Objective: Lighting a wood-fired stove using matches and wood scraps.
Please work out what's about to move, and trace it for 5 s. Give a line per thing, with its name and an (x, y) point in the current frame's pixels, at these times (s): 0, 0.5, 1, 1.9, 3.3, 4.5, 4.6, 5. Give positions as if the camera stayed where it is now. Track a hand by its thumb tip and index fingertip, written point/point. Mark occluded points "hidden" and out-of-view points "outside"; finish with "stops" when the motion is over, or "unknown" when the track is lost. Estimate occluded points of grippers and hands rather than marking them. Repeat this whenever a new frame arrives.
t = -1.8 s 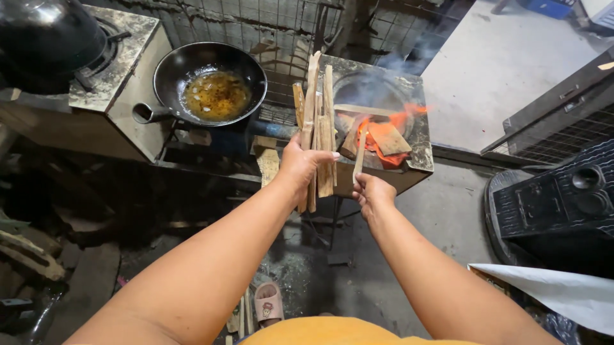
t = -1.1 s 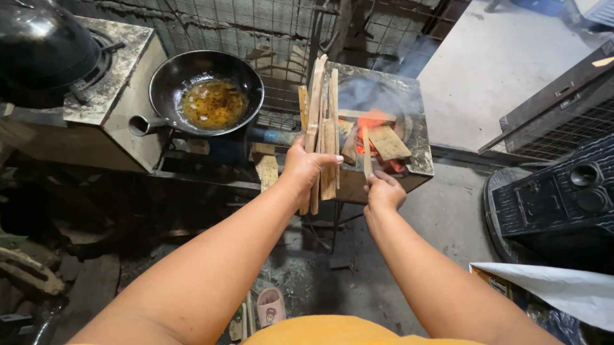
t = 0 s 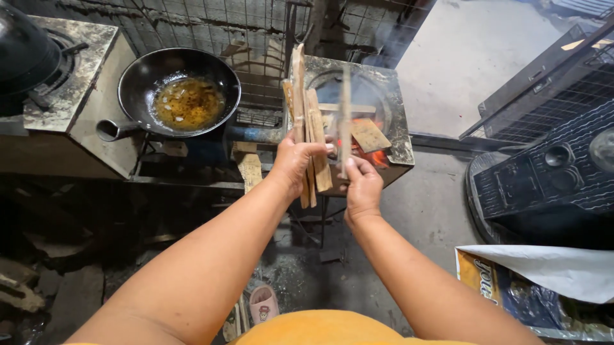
long thin pale wooden stick: (345, 120) (355, 147) (366, 150) (334, 131) (336, 170) (330, 179) (331, 181) (338, 185)
right hand: (346, 159)/(341, 158) (363, 172)/(361, 176) (380, 177)/(385, 180) (345, 134)/(354, 132) (350, 199)/(352, 201) (335, 207)/(342, 200) (336, 210)/(344, 204) (341, 208)/(348, 204)

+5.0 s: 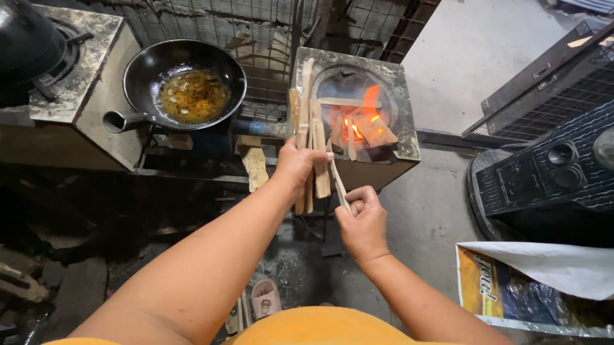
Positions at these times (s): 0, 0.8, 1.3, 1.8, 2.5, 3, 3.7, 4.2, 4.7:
bundle of wooden kindling sticks: (305, 137) (307, 137) (304, 137) (303, 134) (302, 132) (307, 117) (303, 120) (300, 121) (293, 117)
long thin pale wooden stick: (339, 183) (337, 141) (344, 137) (343, 135) (348, 131) (348, 131) (348, 131) (348, 131) hidden
wide flat wooden stick: (320, 158) (329, 160) (325, 159) (328, 158) (336, 154) (352, 141) (369, 109) (382, 122) (382, 122)
left hand: (328, 155)/(317, 136) (330, 156)/(314, 136) (329, 157)/(313, 135) (329, 152)/(314, 131) (328, 149)/(314, 128) (335, 137)/(321, 119) (332, 136)/(316, 121) (329, 131)/(311, 117) (319, 129)/(301, 116)
right hand: (342, 206)/(348, 202) (335, 165)/(341, 160) (339, 152)/(346, 149) (332, 152)/(339, 137) (335, 152)/(342, 134) (344, 166)/(347, 156) (382, 121)/(394, 109) (326, 149)/(323, 142) (327, 135)/(322, 135)

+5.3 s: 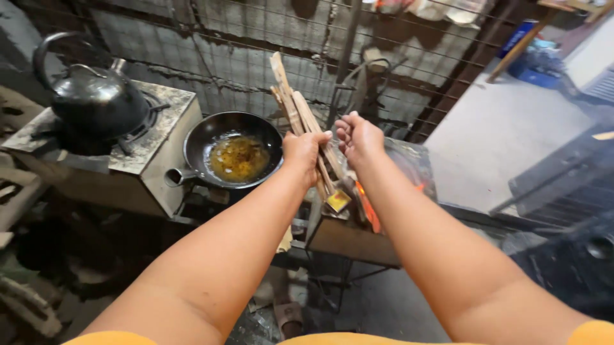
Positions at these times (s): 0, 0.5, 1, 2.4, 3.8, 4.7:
bundle of wooden kindling sticks: (302, 127) (296, 120) (297, 120) (336, 178) (356, 180) (365, 163)
metal ring pot support: (365, 86) (365, 86) (389, 79) (418, 179) (411, 158) (433, 155)
left hand: (329, 134)/(312, 128) (322, 127)/(309, 119) (324, 129)/(309, 119) (355, 196)/(344, 180) (370, 202)/(355, 187) (383, 185)/(361, 174)
right hand: (353, 111)/(342, 118) (365, 89)/(349, 98) (371, 74)/(367, 77) (392, 147)/(390, 153) (458, 193)/(461, 196) (469, 189)/(472, 193)

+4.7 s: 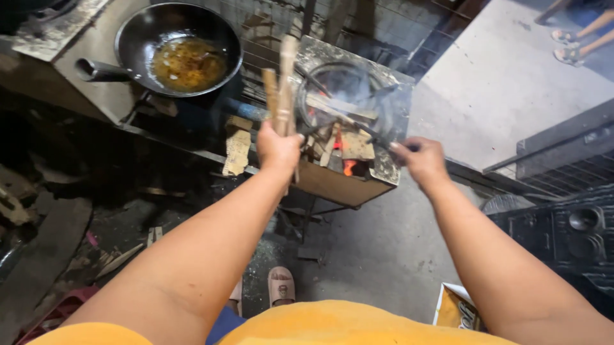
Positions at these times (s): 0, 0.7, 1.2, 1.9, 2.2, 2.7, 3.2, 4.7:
bundle of wooden kindling sticks: (284, 110) (298, 106) (298, 105) (304, 109) (302, 103) (303, 103) (289, 104) (295, 127)
metal ring pot support: (343, 103) (349, 105) (354, 105) (358, 110) (355, 111) (357, 111) (345, 106) (345, 106)
left hand: (301, 136)/(281, 122) (296, 134)/(284, 113) (297, 133)/(285, 114) (301, 138)/(289, 110) (299, 133)/(286, 110) (296, 132)/(286, 109) (305, 134)/(284, 123) (305, 150)/(293, 138)
right hand: (392, 146)/(396, 150) (390, 151)/(396, 151) (389, 151)/(393, 149) (397, 153)/(402, 152) (393, 153)/(399, 152) (395, 150)/(400, 150) (339, 166)/(348, 162) (337, 154)/(354, 151)

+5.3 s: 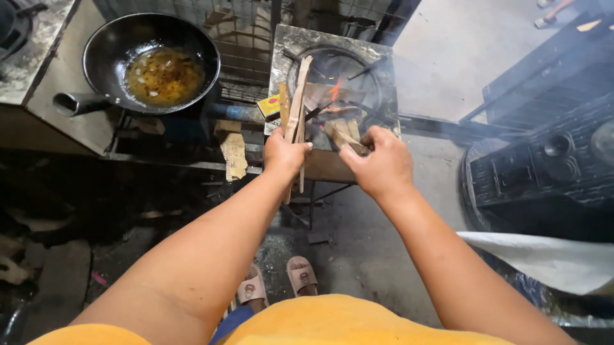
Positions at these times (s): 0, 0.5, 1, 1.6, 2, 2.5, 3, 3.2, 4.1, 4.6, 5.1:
bundle of wooden kindling sticks: (294, 125) (298, 127) (296, 128) (317, 126) (325, 135) (319, 134) (312, 134) (303, 129) (277, 112) stops
short pale wooden slat: hidden hidden hidden hidden hidden hidden (322, 151) (320, 142) (360, 143) (350, 116) (348, 121)
left hand: (310, 146)/(293, 134) (313, 147)/(297, 136) (311, 150)/(298, 137) (326, 155)/(312, 139) (336, 162)/(322, 144) (332, 159)/(321, 145) (327, 151)/(320, 141) (322, 137)/(320, 131) (298, 120)/(291, 115) stops
right hand: (344, 147)/(365, 145) (327, 165)/(346, 160) (317, 153)/(337, 147) (362, 151)/(363, 162) (370, 149)/(371, 155) (373, 148)/(374, 157) (362, 150)/(360, 158) (324, 156)/(328, 152) (360, 163)/(367, 170) (350, 123)/(367, 128) (349, 138)/(359, 129)

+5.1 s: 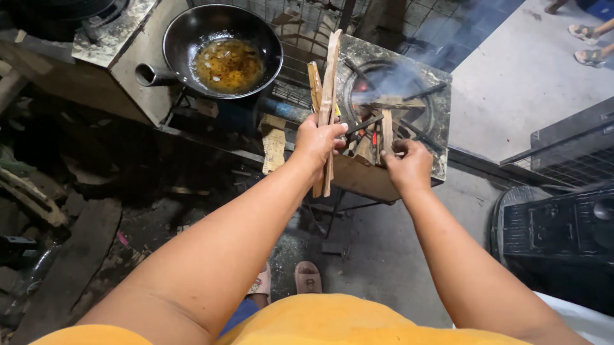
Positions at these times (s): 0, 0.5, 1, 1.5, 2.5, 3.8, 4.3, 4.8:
bundle of wooden kindling sticks: (324, 113) (330, 116) (330, 109) (318, 108) (332, 117) (337, 118) (334, 108) (248, 120)
flat brown wooden slat: hidden (346, 137) (355, 108) (347, 101) (412, 149) (374, 134) (362, 137) (362, 137)
left hand: (346, 127)/(337, 121) (348, 125)/(340, 115) (341, 123)/(341, 109) (340, 110)/(335, 114) (347, 116)/(344, 118) (352, 119)/(350, 122) (340, 109)/(344, 109) (246, 143)/(252, 130)
right hand: (386, 151)/(397, 144) (367, 139)/(364, 140) (355, 141)/(353, 130) (360, 127)/(351, 128) (433, 170)/(436, 166) (391, 155)/(391, 149) (349, 142)/(345, 139) (258, 172)/(253, 168)

